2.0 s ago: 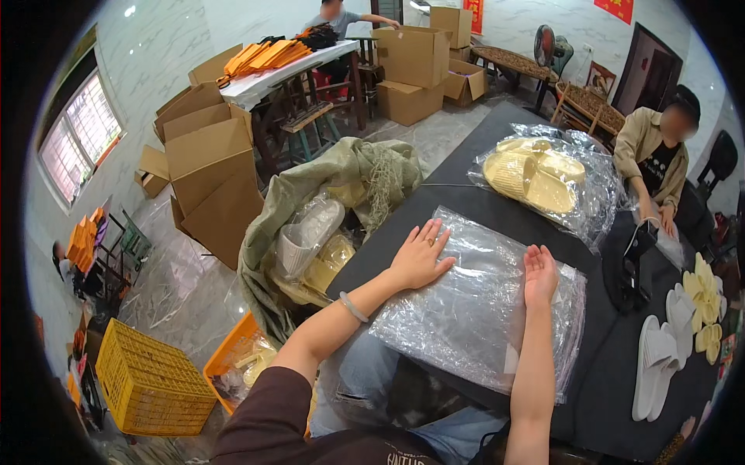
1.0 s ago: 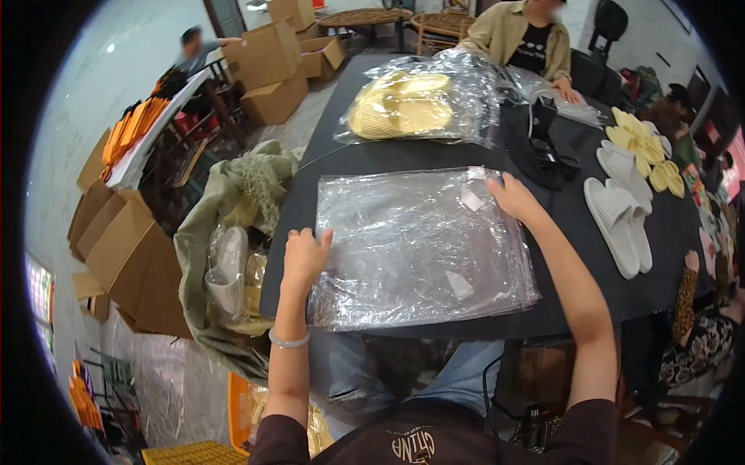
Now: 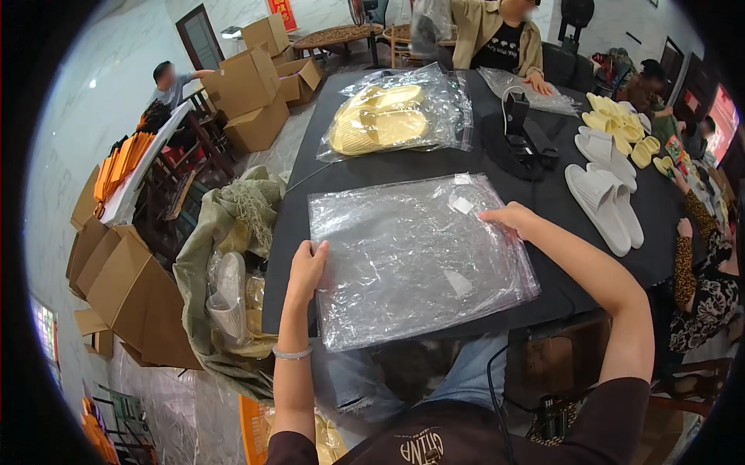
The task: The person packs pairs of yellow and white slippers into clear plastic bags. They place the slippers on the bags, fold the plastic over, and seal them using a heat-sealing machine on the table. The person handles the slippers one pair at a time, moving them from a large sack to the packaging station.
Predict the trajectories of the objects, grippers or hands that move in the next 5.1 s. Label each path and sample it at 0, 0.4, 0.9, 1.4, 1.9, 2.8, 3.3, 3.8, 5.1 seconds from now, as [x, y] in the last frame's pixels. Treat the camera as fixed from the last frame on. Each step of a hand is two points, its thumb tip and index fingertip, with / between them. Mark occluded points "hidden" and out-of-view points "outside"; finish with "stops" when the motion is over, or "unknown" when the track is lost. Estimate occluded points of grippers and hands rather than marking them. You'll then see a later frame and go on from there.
stack of clear plastic bags: [419, 260] [415, 254] [419, 252] [419, 233] [425, 281] stops
pair of white slippers: [228, 298] [228, 298] [228, 298] [228, 298] [228, 298] [228, 298] [222, 295] [189, 289] [396, 219]
clear plastic slipper bag: [228, 294] [228, 294] [228, 294] [228, 294] [228, 294] [228, 294] [222, 291] [190, 281] [403, 221]
left hand: [326, 243]/[322, 254] [322, 240]/[314, 244] [326, 241]/[315, 242] [327, 220]/[314, 211] [365, 241]/[343, 220] [236, 336]/[257, 329] [218, 334]/[226, 328] [177, 337]/[177, 326] [337, 280]/[313, 264]
right hand: [479, 218]/[492, 225] [476, 216]/[482, 221] [488, 214]/[497, 202] [491, 196]/[501, 170] [416, 212]/[415, 202] [427, 188]/[421, 184] [431, 188]/[425, 184] [429, 189]/[423, 185] [493, 198]/[498, 187]

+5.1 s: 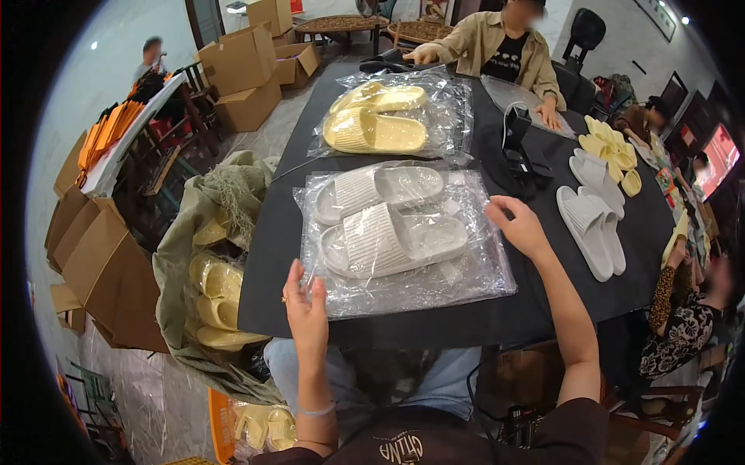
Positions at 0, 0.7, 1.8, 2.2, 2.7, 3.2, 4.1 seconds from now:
pair of white slippers: [387, 221] [387, 221] [387, 221] [379, 220] [405, 215] [535, 168] [363, 213]
clear plastic slipper bag: [392, 227] [391, 229] [389, 229] [387, 227] [386, 231] [394, 230] [408, 242]
left hand: [319, 282]/[295, 263] [310, 295]/[305, 276] [315, 300]/[307, 303] [319, 302]/[308, 300] [315, 302]/[301, 287] [317, 303]/[308, 286] [350, 313]/[331, 281]
right hand: [487, 213]/[492, 202] [494, 226]/[500, 233] [443, 226]/[426, 207] [391, 218]/[379, 194] [422, 215]/[414, 198] [553, 158]/[541, 148] [359, 196]/[369, 190]

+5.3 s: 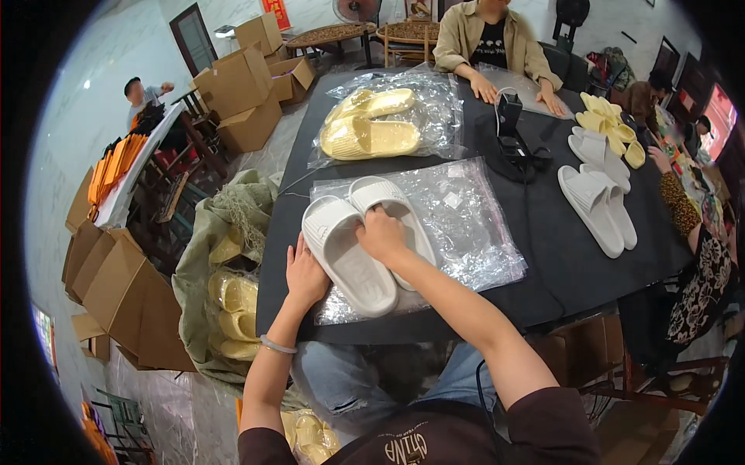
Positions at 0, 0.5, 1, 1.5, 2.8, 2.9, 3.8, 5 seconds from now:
pair of white slippers: [367, 242] [467, 220] [568, 224] [596, 237] [609, 236] stops
clear plastic slipper bag: [425, 236] [406, 238] stops
right hand: [361, 228]/[369, 221] [466, 200]/[478, 197] [576, 207]/[573, 197] [600, 228]/[605, 222] [400, 235]/[398, 225] [403, 236]/[398, 229] [389, 257]/[383, 254] [386, 259]/[380, 256]

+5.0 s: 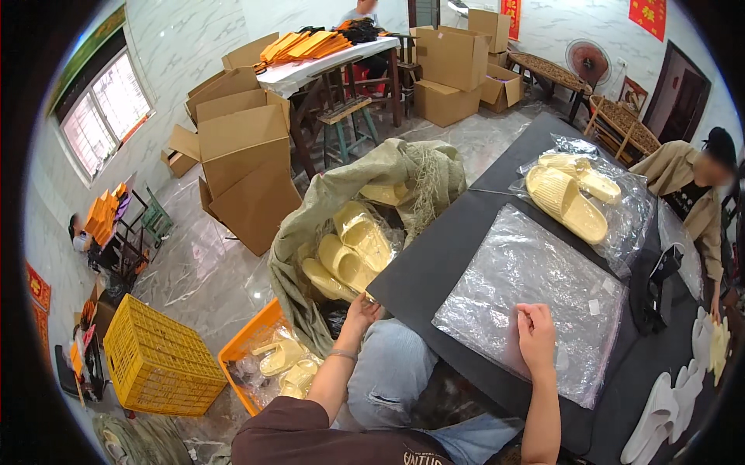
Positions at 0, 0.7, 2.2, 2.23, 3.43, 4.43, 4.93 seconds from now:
pair of yellow slippers: [355, 248] [356, 250] [576, 283] [576, 281] [549, 290] [539, 296] [543, 295]
clear plastic slipper bag: [359, 244] [359, 245] [585, 294] [586, 293] [556, 299] stops
left hand: [363, 291]/[374, 296] [355, 277]/[362, 274] [549, 352]/[551, 330] [549, 351]/[551, 330] [521, 210]/[515, 208] [488, 206]/[484, 216] [503, 218]/[498, 226]
right hand: [524, 315]/[522, 309] [524, 316]/[522, 310] [613, 321]/[597, 289] [614, 321]/[599, 289] [628, 306]/[633, 288] [635, 282]/[610, 301] [631, 283]/[622, 280]

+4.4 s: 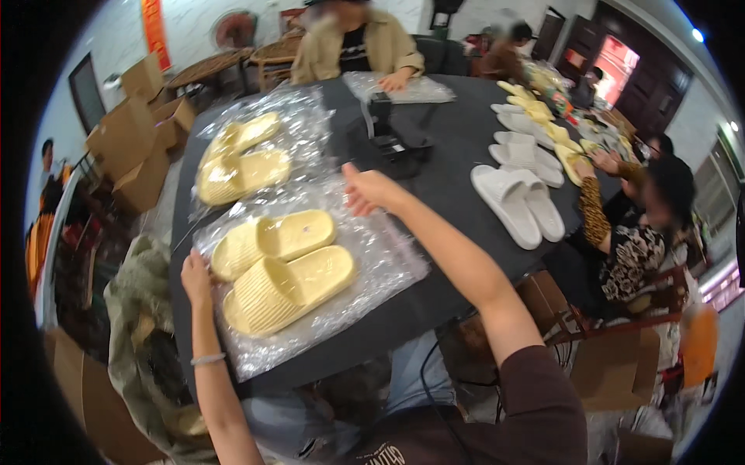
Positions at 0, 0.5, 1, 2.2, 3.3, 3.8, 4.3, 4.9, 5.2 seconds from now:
pair of yellow slippers: [283, 267] [284, 265] [286, 264] [287, 266] [287, 266] [287, 266] [296, 264] [325, 241] [417, 172]
clear plastic slipper bag: [293, 263] [295, 259] [298, 257] [300, 262] [291, 265] [292, 266] [305, 267] [308, 268] [303, 263]
left hand: [196, 249]/[204, 257] [208, 247]/[213, 255] [208, 246]/[214, 254] [209, 247]/[215, 252] [250, 337]/[250, 348] [252, 346]/[253, 351] [252, 364]/[246, 367] [277, 347]/[244, 318] [276, 347]/[244, 319]
right hand: [349, 161]/[350, 194] [347, 165]/[338, 172] [358, 167]/[347, 160] [374, 161]/[375, 160] [375, 228]/[364, 226] [295, 270]/[281, 249] [293, 265]/[296, 253] [328, 242]/[323, 236] [416, 170]/[405, 160]

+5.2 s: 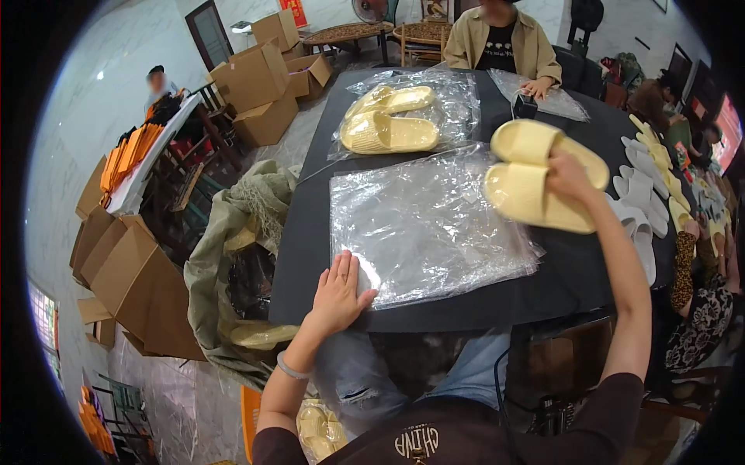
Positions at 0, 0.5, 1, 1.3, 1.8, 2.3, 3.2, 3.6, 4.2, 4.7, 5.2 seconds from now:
pair of yellow slippers: [545, 177] [377, 184] [397, 219] [461, 218] [487, 216] [469, 204] [496, 202] [572, 187] [610, 291] [602, 254] [608, 217]
left hand: [372, 292]/[351, 259] [339, 203]/[335, 187] [355, 222]/[346, 200] unknown
right hand: [545, 175]/[537, 163] [391, 161]/[397, 153] [393, 204]/[403, 207] [458, 201]/[471, 204] [480, 199]/[496, 198] [466, 192]/[482, 196] [493, 184]/[504, 185] [591, 176]/[582, 173] [616, 289]/[617, 274] [606, 248]/[612, 239] [608, 208]/[617, 208]

